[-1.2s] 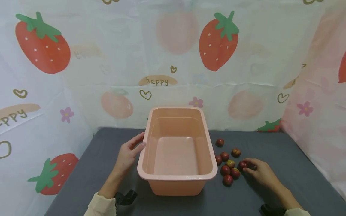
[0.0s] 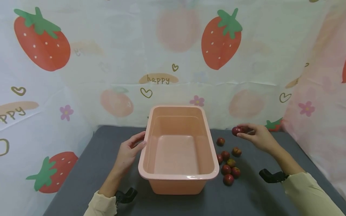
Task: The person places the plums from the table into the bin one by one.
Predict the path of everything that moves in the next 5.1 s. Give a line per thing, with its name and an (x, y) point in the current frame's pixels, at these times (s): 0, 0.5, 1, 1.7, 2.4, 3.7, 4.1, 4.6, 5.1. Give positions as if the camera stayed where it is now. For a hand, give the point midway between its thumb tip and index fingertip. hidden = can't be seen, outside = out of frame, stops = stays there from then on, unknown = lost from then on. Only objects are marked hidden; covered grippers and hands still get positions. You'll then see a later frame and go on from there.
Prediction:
dark red plum: (236, 131) (220, 114) (201, 105) (180, 105) (168, 112) (167, 124) (166, 125) (166, 139) (166, 139)
right hand: (230, 129) (215, 114) (197, 106) (177, 106) (165, 114) (164, 126) (163, 126) (163, 124) (163, 119)

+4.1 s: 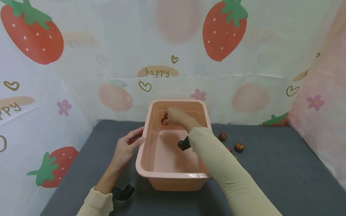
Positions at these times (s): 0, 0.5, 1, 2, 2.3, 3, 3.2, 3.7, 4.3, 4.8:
dark red plum: (164, 121) (165, 136) stops
red and yellow plum: (239, 148) (239, 148) (239, 148) (239, 148) (239, 148) (239, 148) (238, 146) (239, 147) (239, 145) (240, 138)
right hand: (163, 121) (163, 120) (162, 114) (206, 102) (220, 117) (230, 142) (230, 144) (230, 144) (231, 141) (231, 134)

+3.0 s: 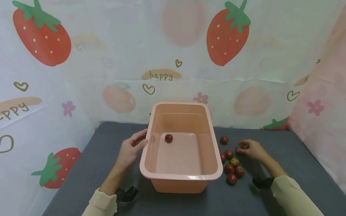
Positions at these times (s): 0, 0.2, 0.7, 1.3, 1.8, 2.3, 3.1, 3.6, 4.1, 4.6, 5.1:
red and yellow plum: (240, 149) (240, 149) (240, 149) (241, 148) (242, 140) (240, 129) (225, 112) (210, 107) (194, 106) (181, 113) (181, 117)
right hand: (231, 145) (231, 147) (232, 146) (232, 144) (233, 137) (232, 126) (219, 111) (204, 106) (188, 106) (176, 113) (176, 118)

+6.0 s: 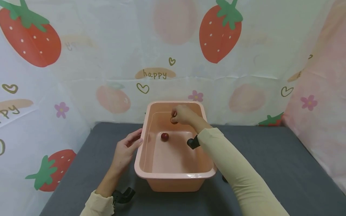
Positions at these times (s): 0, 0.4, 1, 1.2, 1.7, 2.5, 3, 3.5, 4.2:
red and yellow plum: (174, 120) (174, 121) (177, 132) stops
right hand: (171, 120) (170, 121) (170, 120) (171, 120) (170, 110) (223, 134) (226, 157) (226, 165) (226, 166)

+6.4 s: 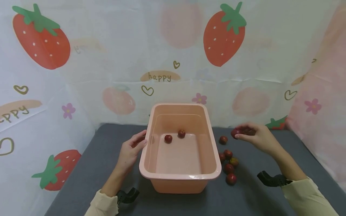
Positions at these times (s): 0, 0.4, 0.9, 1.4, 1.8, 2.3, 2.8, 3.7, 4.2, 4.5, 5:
red plum: (236, 133) (234, 121) (224, 114) (208, 105) (196, 105) (186, 109) (180, 113) (178, 117) (180, 119) (180, 120) (179, 142)
right hand: (229, 131) (228, 120) (217, 114) (201, 106) (189, 106) (180, 109) (174, 114) (172, 117) stops

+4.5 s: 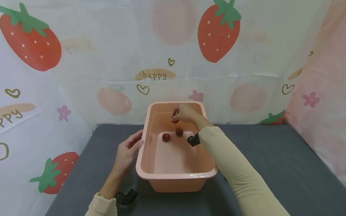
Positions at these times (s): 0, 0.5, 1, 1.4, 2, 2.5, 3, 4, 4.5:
red plum: (175, 119) (173, 142) stops
red plum: (221, 136) (221, 136) (221, 136) (221, 136) (221, 136) (221, 136) (220, 137) (222, 122) (221, 108)
right hand: (170, 119) (171, 118) (170, 112) (187, 102) (214, 113) (215, 131) (213, 134) (215, 120) (215, 107)

